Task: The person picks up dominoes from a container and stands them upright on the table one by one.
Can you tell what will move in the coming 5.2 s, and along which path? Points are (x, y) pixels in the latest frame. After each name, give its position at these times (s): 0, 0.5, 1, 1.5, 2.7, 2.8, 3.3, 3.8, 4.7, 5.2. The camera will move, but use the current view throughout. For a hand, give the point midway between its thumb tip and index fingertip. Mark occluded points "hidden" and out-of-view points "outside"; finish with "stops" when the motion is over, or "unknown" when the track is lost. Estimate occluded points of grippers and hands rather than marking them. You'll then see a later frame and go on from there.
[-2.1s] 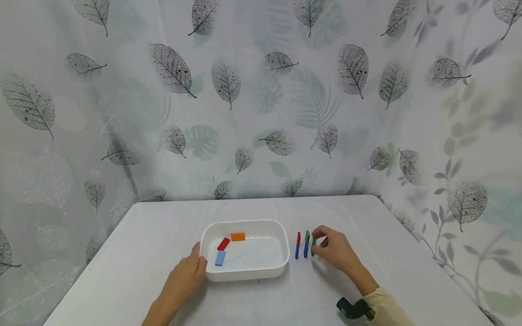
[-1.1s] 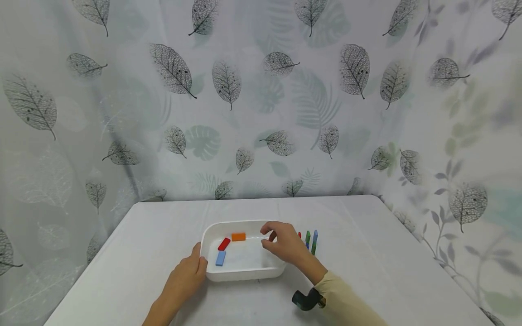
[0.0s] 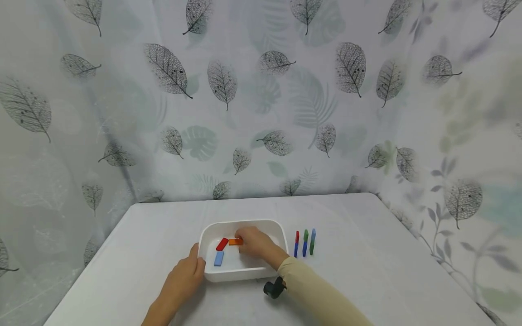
orange domino: (236, 242) (233, 246) (237, 246) (237, 244) (235, 238) (236, 237) (242, 233) (249, 229) (271, 223) (281, 222)
right hand: (240, 245) (237, 248) (239, 250) (239, 247) (234, 241) (235, 240) (241, 235) (249, 232) (271, 225) (281, 223)

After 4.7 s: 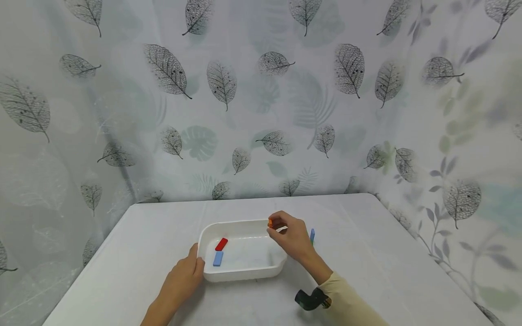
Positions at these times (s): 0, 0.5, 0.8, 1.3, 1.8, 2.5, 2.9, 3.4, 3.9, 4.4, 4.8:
orange domino: (271, 224) (280, 222) (286, 221) (297, 220) (305, 222) (317, 229) (319, 235) (319, 240) (317, 243) stops
right hand: (271, 226) (280, 224) (286, 223) (296, 222) (305, 224) (317, 231) (319, 236) (319, 241) (318, 245) (319, 247) (322, 237)

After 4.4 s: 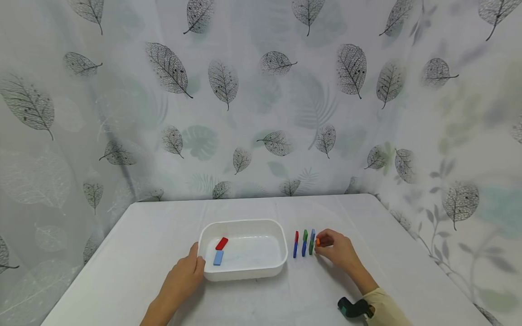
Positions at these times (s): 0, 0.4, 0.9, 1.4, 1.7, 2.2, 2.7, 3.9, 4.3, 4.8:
right hand: (319, 246) (322, 236) (299, 229) (264, 228) (249, 231) (230, 240) (222, 250) (222, 258) (223, 256) (222, 251)

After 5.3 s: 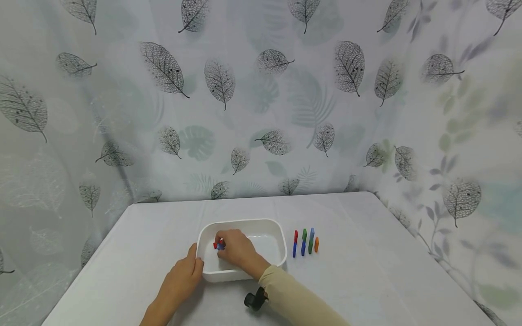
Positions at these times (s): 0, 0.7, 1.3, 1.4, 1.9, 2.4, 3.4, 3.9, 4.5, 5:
light blue domino: (220, 246) (221, 240) (230, 235) (231, 235) (236, 234) (244, 233) (261, 235) (272, 238) (283, 240) (292, 243)
right hand: (221, 250) (221, 242) (230, 237) (231, 237) (236, 236) (244, 236) (261, 238) (272, 241) (284, 243) (293, 246)

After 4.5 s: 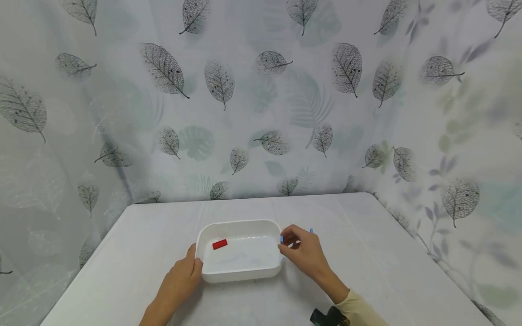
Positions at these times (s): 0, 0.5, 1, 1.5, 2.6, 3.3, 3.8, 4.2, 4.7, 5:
light blue domino: (281, 239) (290, 242) (295, 249) (295, 257) (296, 260) hidden hidden (295, 263) stops
right hand: (282, 243) (291, 245) (295, 252) (296, 260) (297, 260) (275, 246) (242, 238) (231, 242) (223, 246) (222, 252)

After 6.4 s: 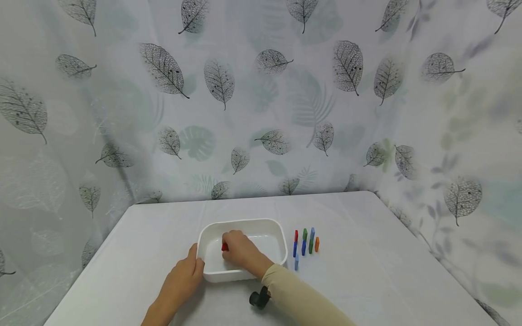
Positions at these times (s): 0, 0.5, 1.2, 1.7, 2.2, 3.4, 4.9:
red domino: (225, 246) (226, 242) (232, 236) (244, 236) (257, 235) (289, 237) (304, 254)
right hand: (228, 251) (228, 247) (232, 240) (243, 239) (256, 238) (288, 241) (303, 258)

